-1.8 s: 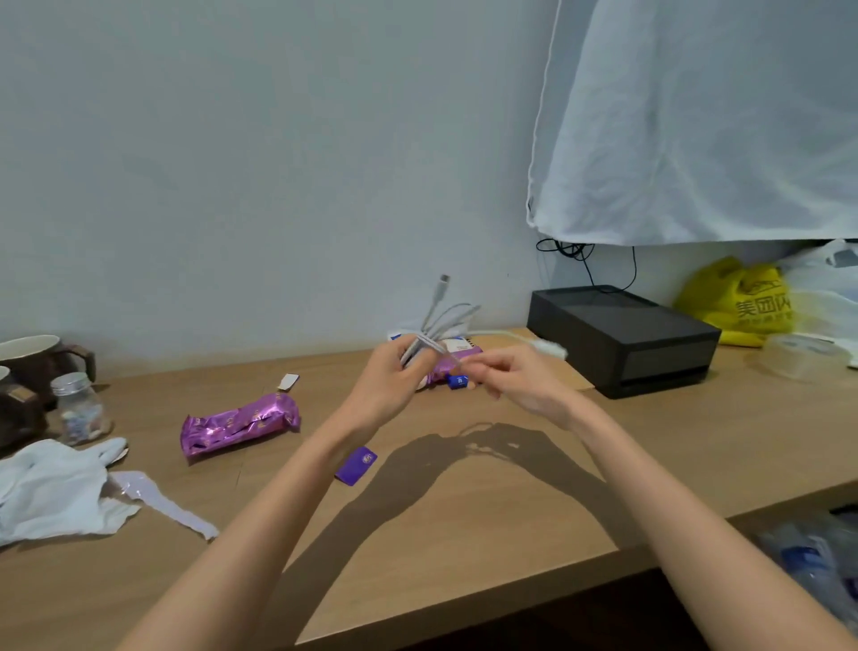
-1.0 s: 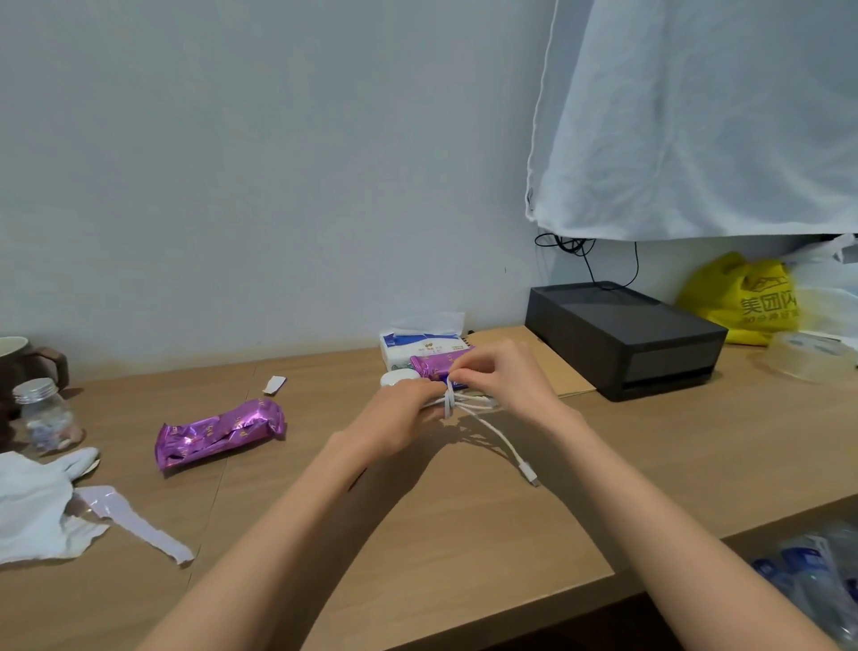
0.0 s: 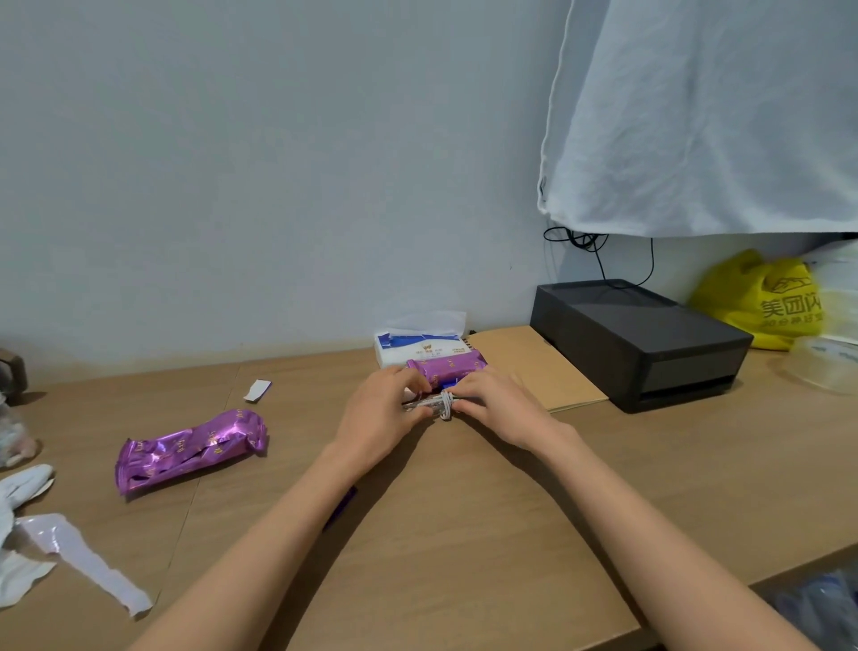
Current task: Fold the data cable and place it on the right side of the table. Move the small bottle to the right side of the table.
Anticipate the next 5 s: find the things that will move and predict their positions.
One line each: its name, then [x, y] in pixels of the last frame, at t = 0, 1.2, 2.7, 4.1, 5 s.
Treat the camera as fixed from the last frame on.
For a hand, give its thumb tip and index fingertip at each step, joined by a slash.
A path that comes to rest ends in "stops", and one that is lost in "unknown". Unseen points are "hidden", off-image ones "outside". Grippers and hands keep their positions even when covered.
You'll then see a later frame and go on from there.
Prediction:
white data cable: [442, 404] [409, 410] stops
small clear bottle: [12, 436] [12, 436] [12, 436] [148, 356] [320, 342]
small white oval gadget: [27, 483] [27, 483] hidden [32, 482] [154, 385]
white tissue sheet: [13, 564] [13, 564] outside outside outside
left hand: [435, 409]/[429, 394] [376, 406]/[386, 374] outside [44, 472]/[32, 443] [174, 366]/[176, 347]
right hand: [452, 401]/[441, 399] [441, 398]/[419, 373] outside/[7, 377] [117, 361]/[133, 310] [301, 342]/[318, 305]

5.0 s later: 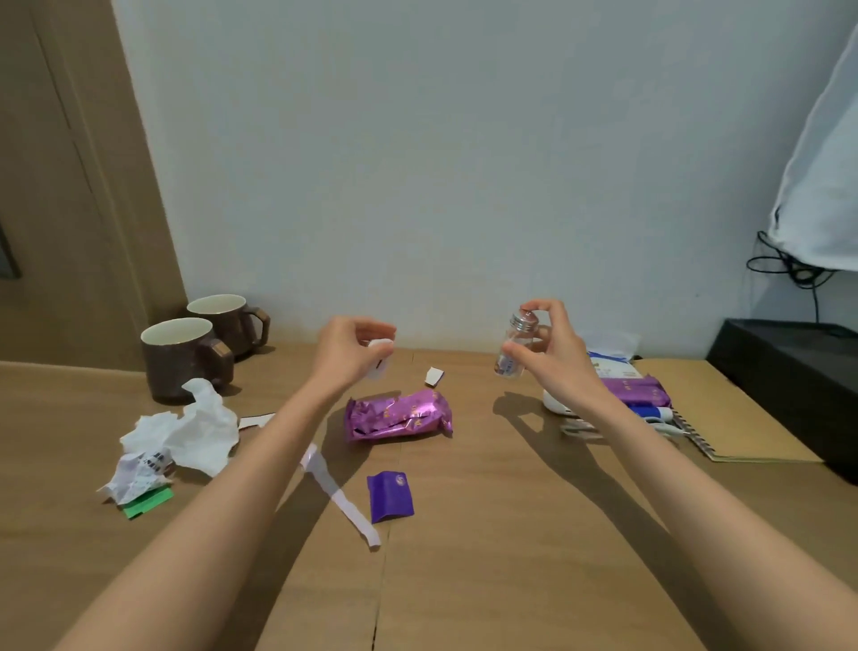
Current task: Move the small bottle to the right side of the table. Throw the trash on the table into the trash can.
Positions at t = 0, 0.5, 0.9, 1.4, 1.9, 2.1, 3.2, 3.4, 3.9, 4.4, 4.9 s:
small white oval gadget: [379, 357] [487, 368] [504, 370] [505, 366] [504, 358] stops
white tissue sheet: [204, 430] [204, 430] [204, 430] [204, 430] [204, 430] [204, 430] [218, 431] [225, 433] [230, 397] [80, 519] outside
shiny magenta wrapper: [398, 416] [398, 416] [398, 416] [398, 416] [398, 416] [398, 416] [352, 413] [356, 410] [341, 390] [110, 613] outside
left hand: [395, 344]/[395, 328] [485, 355]/[487, 346] [503, 352]/[503, 349] [508, 373]/[501, 352] [508, 367]/[501, 343] [490, 355]/[488, 333] [241, 430]/[214, 396] [214, 433]/[217, 425] [205, 388]/[213, 379] outside outside
right hand: [504, 341]/[522, 309] [517, 347]/[532, 322] [519, 348]/[534, 327] [528, 344]/[526, 316] [528, 339]/[527, 309] [532, 330]/[526, 307] [348, 416]/[362, 394] [369, 404]/[369, 396] [362, 372]/[359, 367] [192, 494]/[180, 481] outside

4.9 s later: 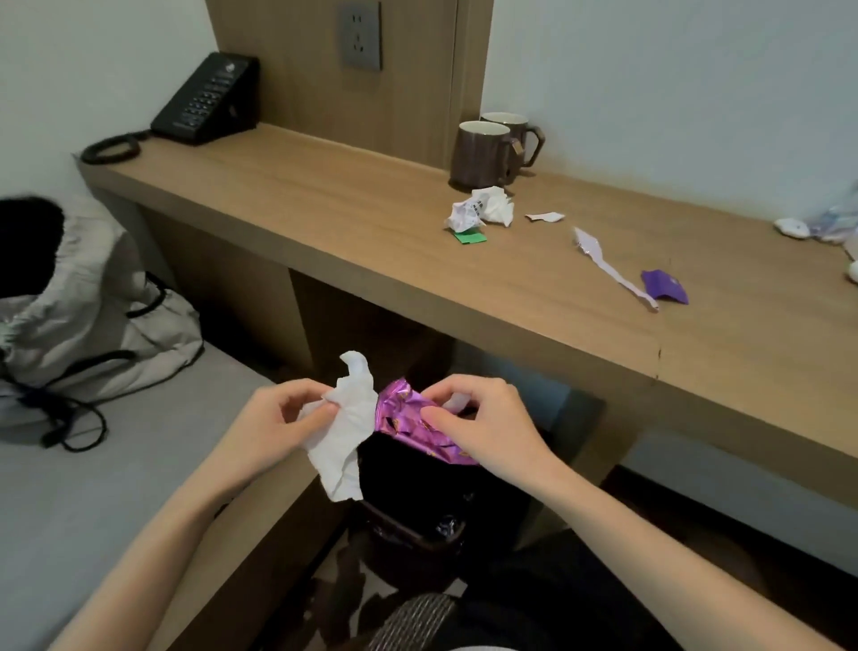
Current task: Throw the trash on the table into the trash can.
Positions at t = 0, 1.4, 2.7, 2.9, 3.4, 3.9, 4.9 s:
crumpled printed paper: [480, 209] [480, 209] [498, 206] [502, 192] [496, 186] [348, 402] hidden
long pale wrapper strip: [613, 270] [613, 270] [585, 260] [598, 288] [591, 247] [403, 462] hidden
small purple wrapper piece: [664, 286] [664, 286] [637, 277] [635, 277] [594, 255] [444, 459] hidden
left hand: [338, 405]/[351, 403] [413, 307]/[424, 271] [490, 196]/[492, 188] [493, 184]/[498, 177] [482, 172]/[492, 156] [337, 390]/[349, 386] [395, 425]/[397, 411]
right hand: [423, 406]/[414, 401] [512, 352]/[490, 334] [624, 267]/[614, 263] [627, 266]/[615, 263] [600, 235]/[592, 227] [445, 449]/[429, 448] [453, 443]/[442, 434]

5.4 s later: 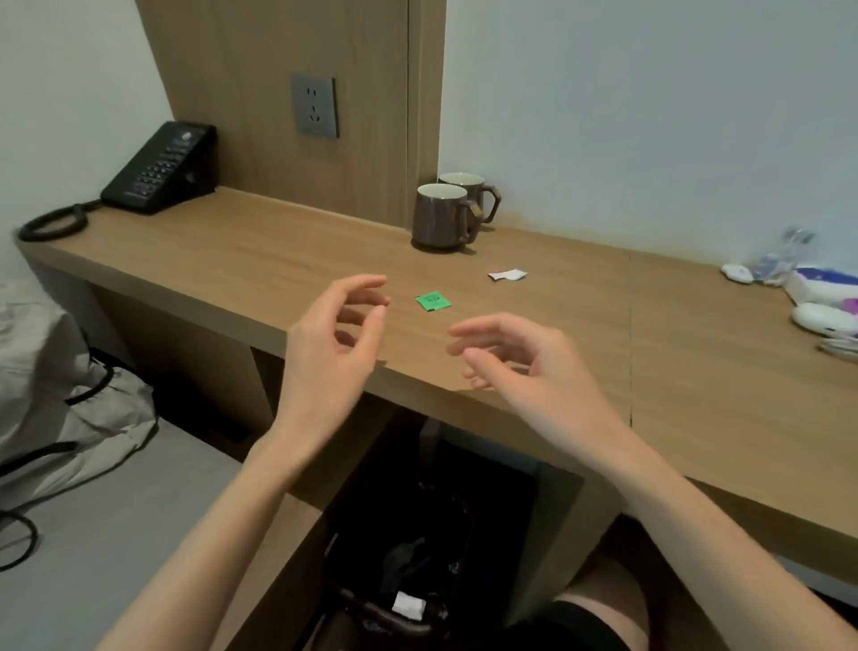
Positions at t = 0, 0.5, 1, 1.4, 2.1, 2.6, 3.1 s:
small green packet: [433, 301] [430, 299] [430, 292] [430, 285] [326, 486] [378, 533] hidden
torn white wrapper scrap: [507, 275] [507, 275] [502, 275] [502, 279] [415, 516] [434, 544] hidden
left hand: [388, 307]/[388, 274] [447, 296]/[424, 275] [448, 297]/[440, 275] [431, 277]/[444, 259] [327, 482]/[334, 461] [374, 532]/[377, 515] [372, 593]/[380, 572]
right hand: [464, 350]/[445, 329] [510, 282]/[514, 257] [502, 273]/[501, 270] [502, 274]/[503, 271] [422, 507]/[411, 508] [442, 554]/[438, 546] [422, 608]/[405, 615]

